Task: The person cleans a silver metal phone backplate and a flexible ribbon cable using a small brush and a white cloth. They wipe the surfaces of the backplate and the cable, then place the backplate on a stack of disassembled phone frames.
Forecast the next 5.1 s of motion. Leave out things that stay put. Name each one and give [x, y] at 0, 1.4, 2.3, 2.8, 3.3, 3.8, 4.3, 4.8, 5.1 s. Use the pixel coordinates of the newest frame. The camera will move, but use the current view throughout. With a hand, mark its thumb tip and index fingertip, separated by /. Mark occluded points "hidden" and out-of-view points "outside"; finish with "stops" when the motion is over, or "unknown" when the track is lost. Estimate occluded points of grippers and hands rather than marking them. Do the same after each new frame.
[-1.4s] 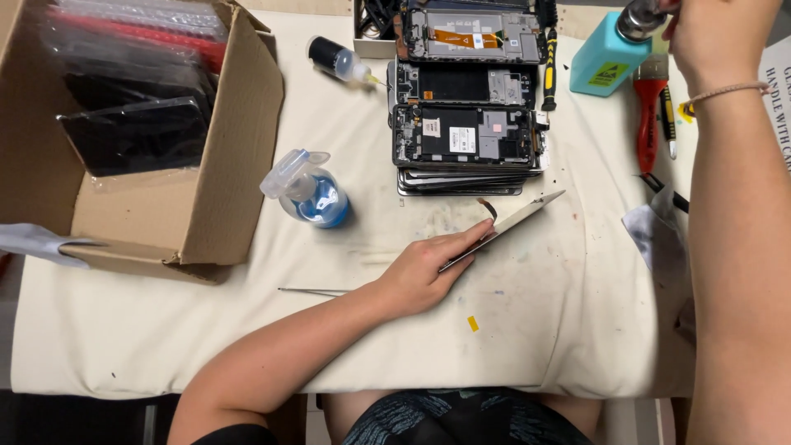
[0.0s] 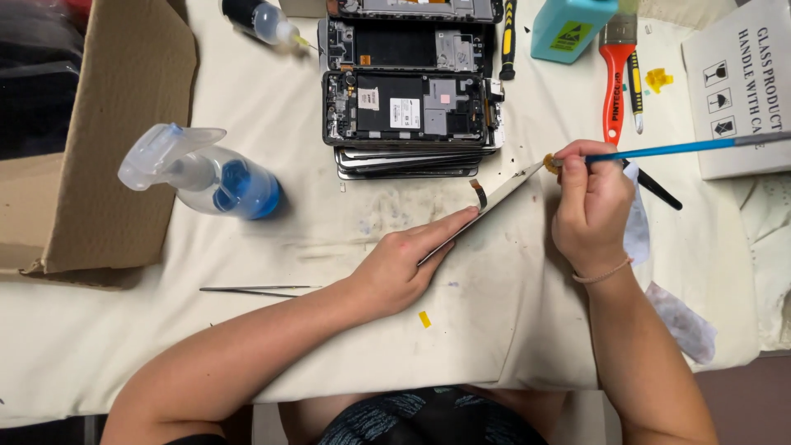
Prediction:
small blue-handled brush: [686, 147] [661, 144] [646, 174] [640, 181] [634, 187] [604, 206] [595, 215] [581, 206] [586, 194]
right hand: [577, 151]/[559, 155] [548, 159]/[539, 165] [539, 171]/[532, 178] [537, 179]/[527, 184] [520, 188]/[513, 194] [509, 198]/[501, 204] [509, 200]/[499, 205] [499, 196]/[487, 201] [503, 199]/[494, 206]

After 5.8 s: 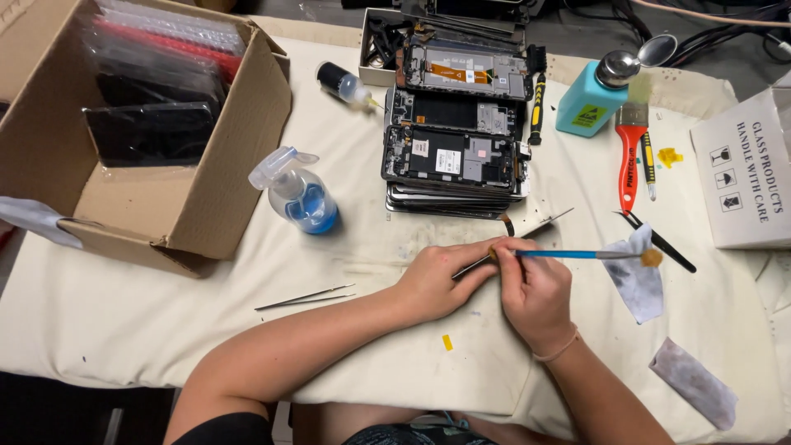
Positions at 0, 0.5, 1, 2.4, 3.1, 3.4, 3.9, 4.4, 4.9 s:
small blue-handled brush: [577, 255] [550, 278] [531, 292] [535, 297] [542, 286] [544, 290] [569, 271] [590, 262] [604, 250]
right hand: [506, 246]/[497, 252] [481, 258]/[478, 262] [468, 270]/[466, 269] [469, 270]/[466, 268] [473, 268]/[471, 266] [478, 265]/[477, 262] [497, 252]/[495, 254] [510, 250]/[505, 253] [519, 241]/[511, 242]

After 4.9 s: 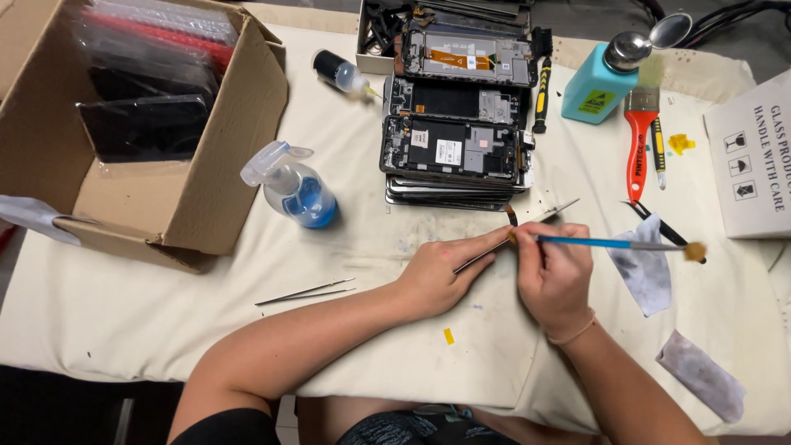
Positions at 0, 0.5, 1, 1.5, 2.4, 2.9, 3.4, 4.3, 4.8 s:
small blue-handled brush: [608, 244] [611, 245] [612, 240] [649, 209] [683, 190] [687, 188] [676, 188] [639, 204] [615, 222]
right hand: [520, 235]/[512, 237] [520, 233]/[513, 240] [531, 224]/[524, 231] [549, 212]/[541, 219] [584, 195]/[569, 200] [594, 189]/[581, 196] [585, 192]/[572, 195] [550, 205]/[543, 218] [531, 220]/[527, 229]

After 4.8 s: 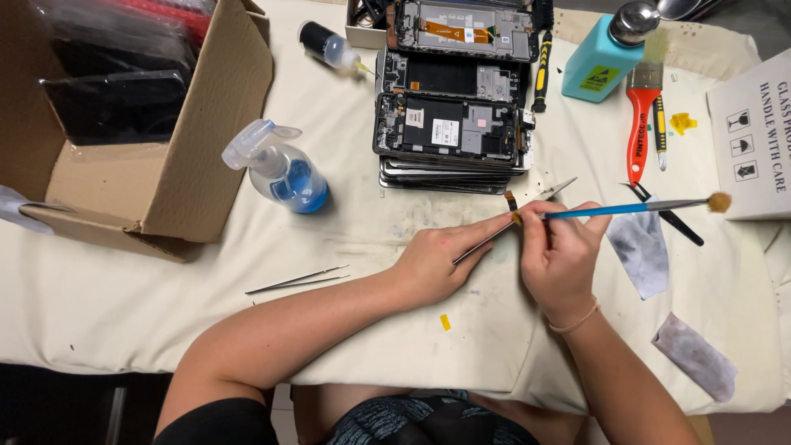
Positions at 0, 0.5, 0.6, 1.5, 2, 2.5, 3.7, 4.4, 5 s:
small blue-handled brush: [622, 209] [617, 224] [597, 240] [578, 249] [556, 276] [538, 297] [549, 263] [589, 234] [603, 225]
right hand: [534, 207]/[529, 216] [520, 219]/[516, 228] [517, 223]/[512, 230] [493, 238]/[491, 241] [471, 256]/[470, 255] [466, 260]/[464, 258] [482, 248]/[480, 250] [506, 232]/[501, 236] [519, 219]/[513, 225]

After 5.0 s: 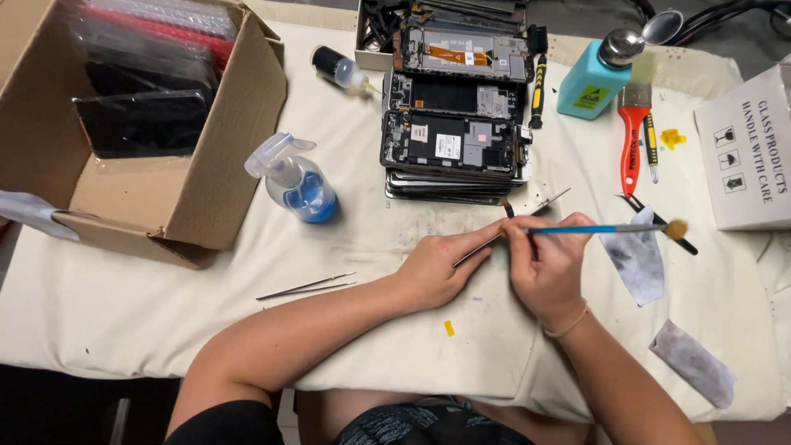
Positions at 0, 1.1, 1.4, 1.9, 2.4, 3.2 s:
small blue-handled brush: [595, 229] [664, 172] [671, 170] [661, 178] [644, 181] [568, 243]
right hand: [515, 224]/[510, 229] [571, 181]/[558, 186] [583, 176]/[569, 178] [572, 177]/[559, 182] [549, 193]/[540, 203] [500, 230]/[492, 234]

